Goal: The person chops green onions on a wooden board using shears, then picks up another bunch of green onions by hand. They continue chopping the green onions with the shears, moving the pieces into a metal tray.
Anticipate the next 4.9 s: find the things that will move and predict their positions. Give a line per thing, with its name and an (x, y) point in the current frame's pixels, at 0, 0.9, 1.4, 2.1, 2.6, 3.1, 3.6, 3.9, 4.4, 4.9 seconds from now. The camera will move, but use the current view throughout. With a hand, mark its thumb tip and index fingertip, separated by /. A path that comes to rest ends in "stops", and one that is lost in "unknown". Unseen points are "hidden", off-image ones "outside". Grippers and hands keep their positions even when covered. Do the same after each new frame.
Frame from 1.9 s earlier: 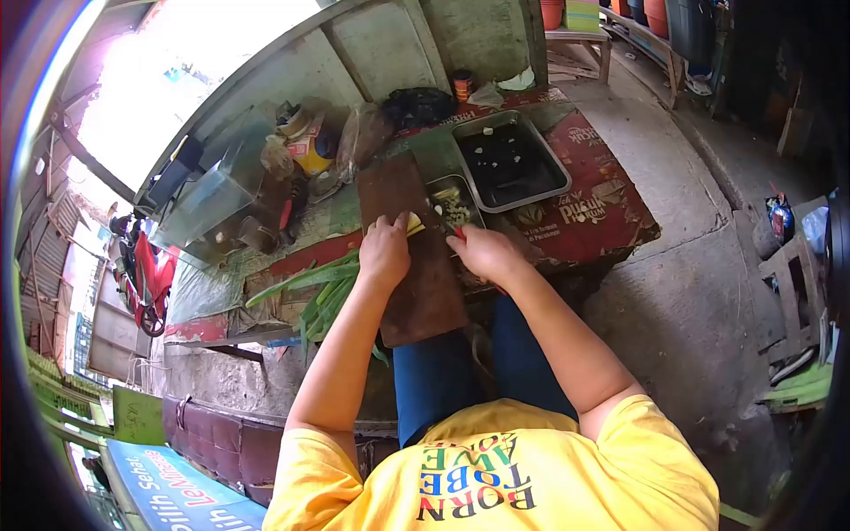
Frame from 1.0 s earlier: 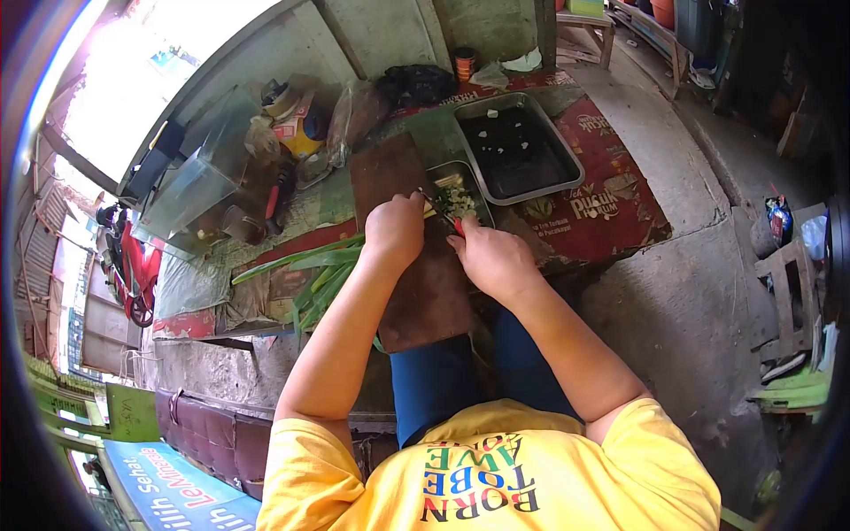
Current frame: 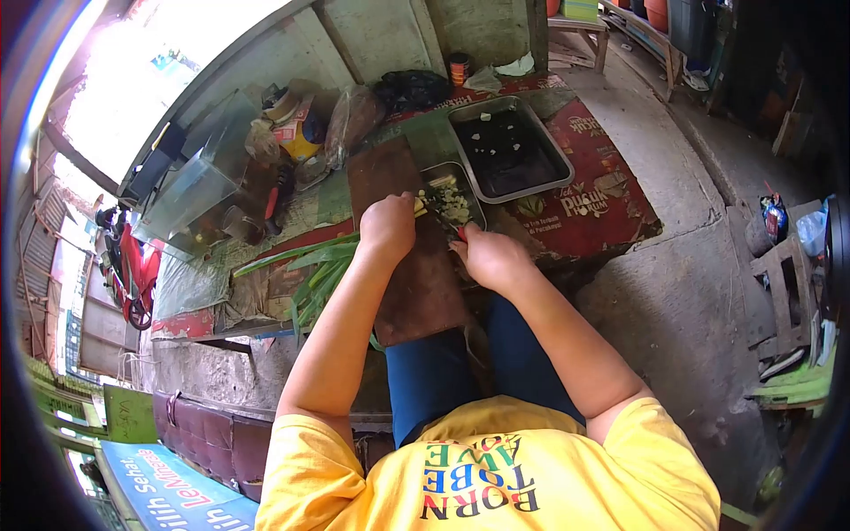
red-handled shears: (456, 228) (451, 231) (441, 220) (454, 238) (460, 216) (452, 223) (443, 219) stops
left hand: (403, 222)/(404, 206) (401, 222)/(402, 207) (405, 223)/(401, 206) (397, 229)/(397, 220) (388, 237)/(395, 210) (408, 221)/(410, 200) stops
right hand: (456, 245)/(473, 241) (451, 247)/(467, 241) (439, 236)/(458, 231) (454, 256)/(472, 248) (458, 227)/(472, 222) (453, 240)/(469, 233) (442, 233)/(459, 226) (439, 232)/(456, 226) (445, 241)/(464, 234) (438, 237)/(454, 230)

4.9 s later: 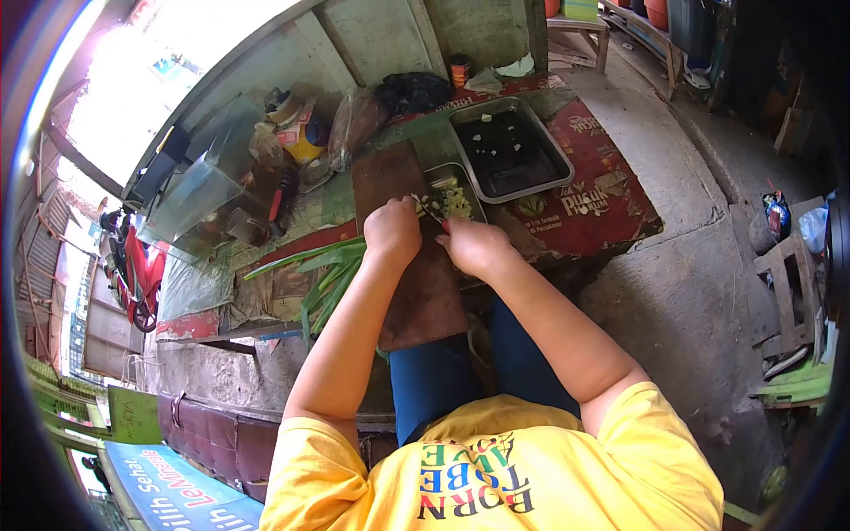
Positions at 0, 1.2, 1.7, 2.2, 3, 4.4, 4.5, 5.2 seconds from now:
red-handled shears: (442, 223) (448, 231) (445, 226) (450, 233) (440, 229) (456, 245) (455, 242) (430, 229)
right hand: (439, 237)/(455, 230) (447, 247)/(464, 242) (443, 243)/(462, 238) (448, 251)/(464, 243) (438, 246)/(457, 239) (452, 261)/(470, 251) (453, 258)/(472, 250) (428, 243)/(446, 236)

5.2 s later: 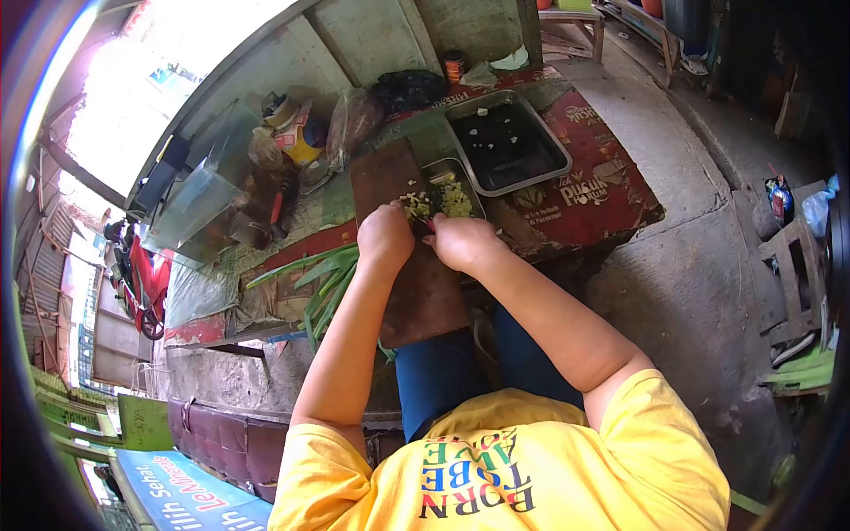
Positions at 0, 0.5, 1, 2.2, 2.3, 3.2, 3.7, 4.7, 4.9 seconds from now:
bunch of green onions: (343, 262) (341, 264) (338, 265) (338, 270) (337, 270) (336, 272) (335, 282) (293, 327) (275, 370)
red-handled shears: (429, 224) (442, 229) (427, 225) (431, 233) (427, 231) (427, 232) (429, 242) (408, 251) (414, 233)
left hand: (401, 224)/(396, 217) (395, 233)/(392, 220) (395, 234)/(392, 222) (398, 234)/(391, 224) (398, 234)/(391, 224) (398, 234)/(388, 224) (395, 239)/(386, 232) (289, 301)/(274, 278) (246, 352)/(231, 340)
right hand: (427, 238)/(444, 231) (440, 244)/(461, 236) (424, 240)/(441, 230) (432, 251)/(452, 241) (425, 248)/(445, 238) (425, 247)/(445, 237) (432, 260)/(450, 249) (413, 260)/(428, 247) (416, 246)/(433, 236)

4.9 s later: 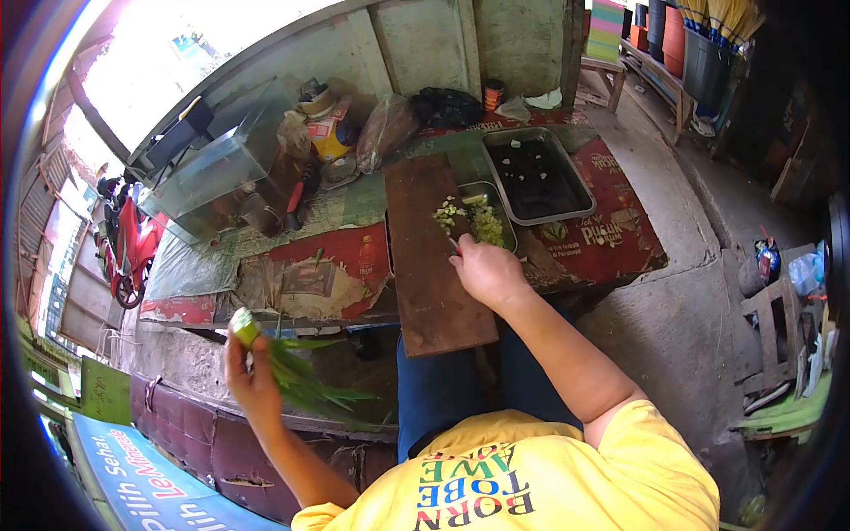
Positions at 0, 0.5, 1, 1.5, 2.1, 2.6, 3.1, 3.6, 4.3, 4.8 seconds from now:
bunch of green onions: (287, 366) (243, 398) (245, 401) (250, 348) (291, 187) (401, 167) (439, 91) (459, 264) (482, 277) (477, 281)
red-handled shears: (457, 247) (459, 255) (508, 283) (515, 291) (610, 247) (614, 250) (618, 252) stops
left hand: (257, 342)/(240, 326) (202, 386)/(189, 374) (202, 387)/(189, 377) (192, 334)/(181, 308) (281, 82)/(266, 81) (455, 56)/(409, 37) (373, 154)/(508, 202) (420, 205)/(477, 195) (492, 296)/(501, 281) (471, 289)/(490, 293)
right hand: (454, 260)/(470, 253) (454, 239)/(471, 234) (498, 245)/(515, 253) (502, 252)/(514, 262) (607, 222)/(613, 227) (431, 100)/(426, 62) (429, 36)/(426, 22) (477, 358)/(453, 356) (518, 262)/(462, 218) (478, 260)/(461, 229)

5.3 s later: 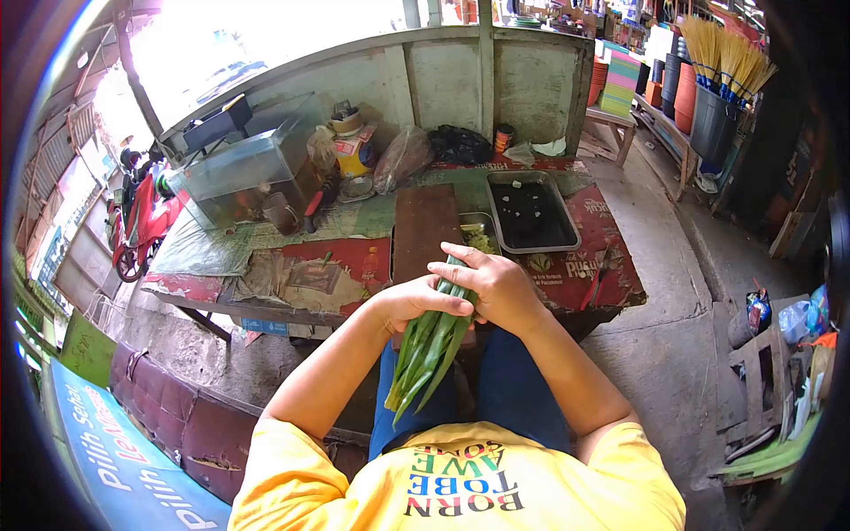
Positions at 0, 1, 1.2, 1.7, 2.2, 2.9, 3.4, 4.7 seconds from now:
bunch of green onions: (433, 329) (418, 291) (421, 278) (419, 266) (385, 269) (384, 268) (383, 268) (412, 247)
red-handled shears: (595, 283) (595, 283) (595, 283) (612, 288) (514, 271) (537, 271) (554, 270) (541, 250)
left hand: (464, 301)/(479, 301) (455, 284)/(463, 272) (451, 269)/(455, 256) (442, 261)/(435, 240) (429, 255)/(429, 247) (433, 262)/(436, 253) (436, 264)/(437, 255) (431, 248)/(427, 229)
right hand: (462, 290)/(440, 266) (569, 244)/(569, 249) (598, 271)/(617, 270) (601, 276)/(607, 271) (521, 298)/(522, 277) (536, 275)/(520, 262) (511, 274)/(511, 267) (537, 265)/(546, 254)

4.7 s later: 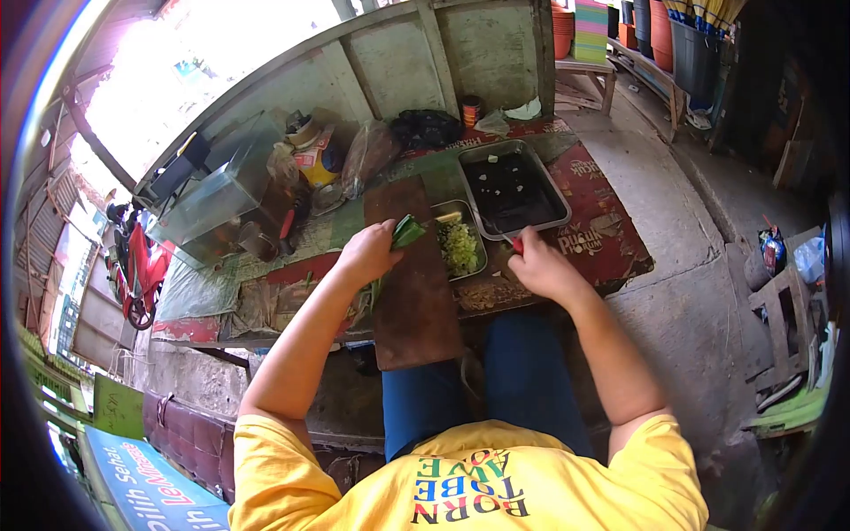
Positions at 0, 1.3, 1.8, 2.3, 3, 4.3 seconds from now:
bunch of green onions: (381, 258) (368, 270) (368, 269) (367, 269) (367, 270) (363, 276)
red-handled shears: (515, 244) (456, 238) (460, 244) (461, 245) (449, 241) (455, 261)
left hand: (401, 255)/(393, 235) (422, 251)/(414, 228) (421, 254)/(415, 229) (433, 250)/(414, 229) (429, 252)/(410, 240) (423, 257)/(413, 242)
right hand: (520, 253)/(530, 238) (455, 240)/(462, 243) (462, 245)/(470, 246) (459, 244)/(468, 245) (448, 244)/(458, 246) (453, 268)/(466, 268)

